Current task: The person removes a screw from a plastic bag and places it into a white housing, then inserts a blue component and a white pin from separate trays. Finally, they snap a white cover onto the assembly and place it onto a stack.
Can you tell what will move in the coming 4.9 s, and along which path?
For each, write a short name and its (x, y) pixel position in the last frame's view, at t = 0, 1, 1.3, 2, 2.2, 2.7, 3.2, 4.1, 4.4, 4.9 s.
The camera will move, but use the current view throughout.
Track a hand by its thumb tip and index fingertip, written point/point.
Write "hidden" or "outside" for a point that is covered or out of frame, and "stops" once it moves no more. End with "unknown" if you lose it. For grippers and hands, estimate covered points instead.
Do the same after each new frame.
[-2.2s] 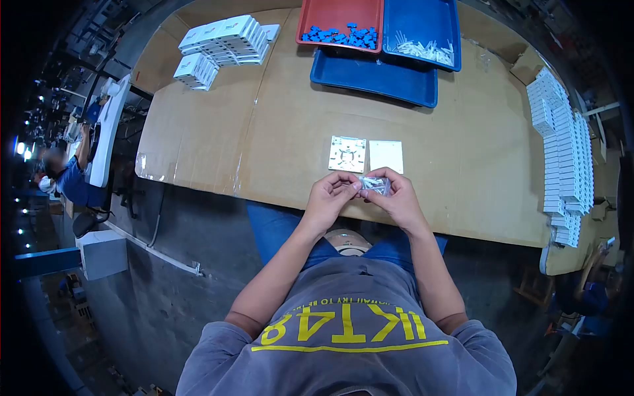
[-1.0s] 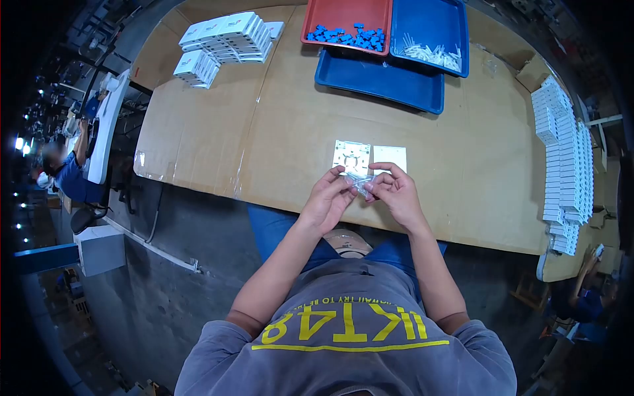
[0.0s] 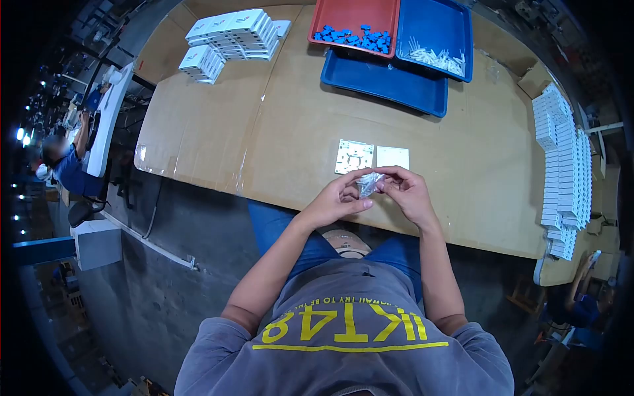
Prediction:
small clear plastic bag of screws: (369, 184) (358, 163) (354, 163) (353, 164) (354, 164) (356, 167) (365, 162) (360, 157) stops
left hand: (369, 204)/(370, 174) (350, 165)/(349, 157) (346, 161)/(345, 156) (345, 166)/(344, 162) (346, 175)/(346, 167) (349, 183)/(352, 166) (355, 182)/(361, 166) (358, 178)/(356, 141) stops
right hand: (380, 185)/(375, 171) (369, 165)/(369, 157) (362, 165)/(366, 160) (366, 166)/(367, 162) (367, 168)/(368, 166) (369, 173)/(366, 169) (373, 175)/(376, 172) (379, 35)/(368, 27) (376, 38)/(368, 31) (427, 41)/(432, 30)

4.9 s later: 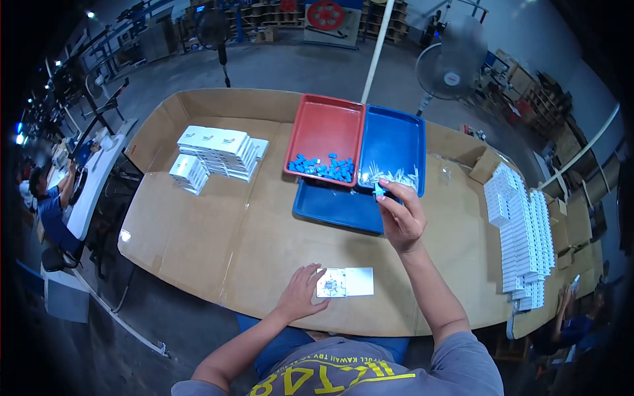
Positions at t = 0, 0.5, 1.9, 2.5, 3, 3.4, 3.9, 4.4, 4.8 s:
small clear plastic bag of screws: (331, 285) (331, 285) (331, 285) (331, 285) (319, 284) (310, 295) (334, 309) (340, 315) (342, 317)
white square housing base: (331, 283) (331, 283) (331, 283) (331, 283) (320, 282) (311, 294) (334, 309) (342, 315) (342, 317)
white square cover with logo: (360, 281) (360, 281) (360, 281) (354, 282) (365, 279) (362, 284) (401, 271) (372, 292) (353, 304)
small blue component: (379, 190) (393, 211) (318, 273) (330, 269) (323, 273) (326, 297) (347, 318) (354, 324) (355, 326)
left hand: (328, 299)/(323, 271) (328, 299)/(323, 270) (323, 296)/(316, 266) (323, 295)/(314, 263) (323, 292)/(308, 264) (292, 286)/(309, 276) (318, 293)/(342, 293) (324, 298)/(355, 305) (327, 300)/(352, 303)
right hand: (380, 199)/(383, 194) (410, 215)/(399, 199) (321, 281)/(321, 269) (358, 294)/(356, 277) (374, 276)/(372, 272) (356, 295)/(364, 273) (426, 260)/(396, 246) (386, 278)/(366, 269) (354, 303)/(344, 292)

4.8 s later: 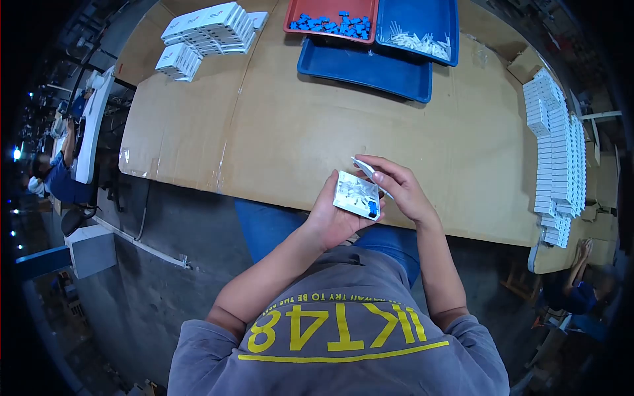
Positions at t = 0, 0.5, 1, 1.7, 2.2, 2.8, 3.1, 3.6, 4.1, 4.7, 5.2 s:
small clear plastic bag of screws: (356, 194) (347, 206) (347, 211) (351, 212) (343, 209) hidden hidden hidden hidden hidden hidden
white square housing base: (357, 195) (347, 209) (346, 213) (350, 215) (343, 213) (332, 221) (338, 214) (363, 209) (362, 202) (379, 195) (370, 202)
white square cover with logo: (369, 173) (346, 193) (343, 200) (350, 201) (342, 201) (334, 212) (339, 212) (365, 221) (363, 216) (376, 207) (370, 211)
small blue component: (372, 208) (365, 219) (363, 223) (365, 224) (360, 223) hidden hidden hidden hidden hidden hidden
left hand: (337, 171)/(370, 176) (329, 186)/(360, 186) (331, 189)/(360, 193) (336, 188)/(364, 193) (327, 186)/(355, 188) (316, 185)/(345, 185) (341, 190)/(356, 189) (358, 224)/(362, 199) (358, 216)/(362, 194) (364, 214)/(363, 182) (360, 216)/(362, 194)
right hand: (372, 174)/(359, 159) (352, 195)/(341, 182) (347, 199)/(337, 193) (348, 193)/(341, 193) (346, 205)/(337, 190) (337, 229)/(326, 196) (352, 213)/(342, 184) (380, 215)/(376, 195) (373, 213)/(373, 193) (370, 210)/(384, 180) (378, 215)/(380, 194)

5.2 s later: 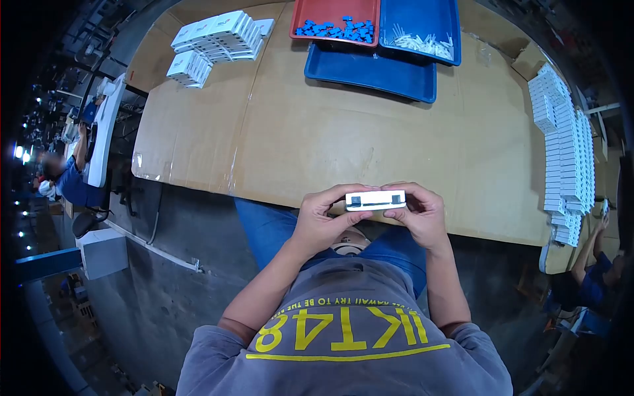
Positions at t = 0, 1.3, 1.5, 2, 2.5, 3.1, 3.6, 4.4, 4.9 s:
white square housing base: (375, 199) (374, 182) (364, 196) (368, 220) (369, 188) (371, 191) (361, 191) (359, 182) (377, 183)
white square cover with logo: (375, 207) (370, 194) (364, 203) (368, 226) (370, 203) (373, 197) hidden hidden (382, 186)
left hand: (366, 213)/(368, 191) (361, 204)/(357, 183) (361, 212)/(359, 190) (366, 231)/(367, 210) (365, 216)/(363, 193) (344, 189)/(368, 197) (349, 185)/(352, 181) (352, 185)/(351, 177) (335, 175)/(356, 171)
right hand: (385, 212)/(386, 192) (382, 199)/(385, 177) (372, 213)/(374, 192) (383, 229)/(383, 208) (379, 211)/(387, 186) (383, 194)/(384, 169) (367, 190)/(369, 179) (355, 200)/(378, 167) (375, 200)/(393, 163)

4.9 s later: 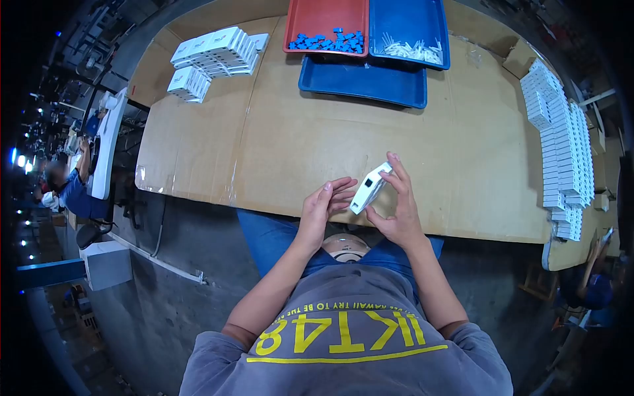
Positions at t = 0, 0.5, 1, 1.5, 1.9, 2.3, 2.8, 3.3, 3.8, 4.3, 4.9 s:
white square housing base: (369, 188) (406, 180) (467, 186) (559, 229) (574, 235) (583, 226) hidden hidden hidden hidden hidden
white square cover with logo: (374, 191) (407, 172) (467, 182) (560, 227) (575, 234) (584, 226) hidden hidden hidden hidden hidden
left hand: (328, 182)/(349, 178) (343, 190)/(354, 185) (378, 197)/(382, 190) (427, 223)/(433, 212) (478, 239)/(489, 225) (485, 242)/(496, 213) (487, 243)/(493, 213) (487, 242)/(495, 214) (485, 241)/(490, 212) (463, 229)/(469, 213) (241, 117)/(240, 115)
right hand: (369, 205)/(382, 168) (437, 178)/(397, 161) (459, 195)/(479, 176) (561, 230)/(562, 230) (579, 242)/(576, 238) (585, 227)/(584, 226) (593, 201)/(588, 204) (592, 206)/(587, 202) (561, 225)/(564, 222) (462, 227)/(463, 215) (328, 107)/(326, 101)

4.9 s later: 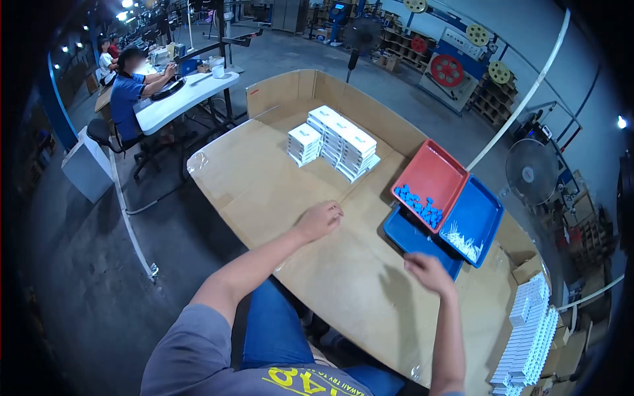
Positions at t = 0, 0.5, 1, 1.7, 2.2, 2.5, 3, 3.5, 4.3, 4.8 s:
closed white square box with logo: (373, 160) hidden hidden (373, 120) (432, 160) (419, 280) (376, 331) (376, 327) stops
left hand: (338, 219)/(338, 216) (325, 201)/(322, 184) (324, 200)/(320, 185) (325, 200)/(321, 185) (326, 203)/(323, 188) (357, 226)/(353, 210) (392, 328)/(395, 332) (390, 318)/(393, 326) stops
right hand: (409, 265)/(407, 258) (376, 139)/(377, 138) (356, 139)/(355, 141) (372, 120)/(378, 116) (437, 164)/(448, 154) (429, 279)/(442, 273) (392, 337)/(406, 318) (378, 340)/(400, 315) (387, 336)/(400, 311) (389, 338)/(398, 313)

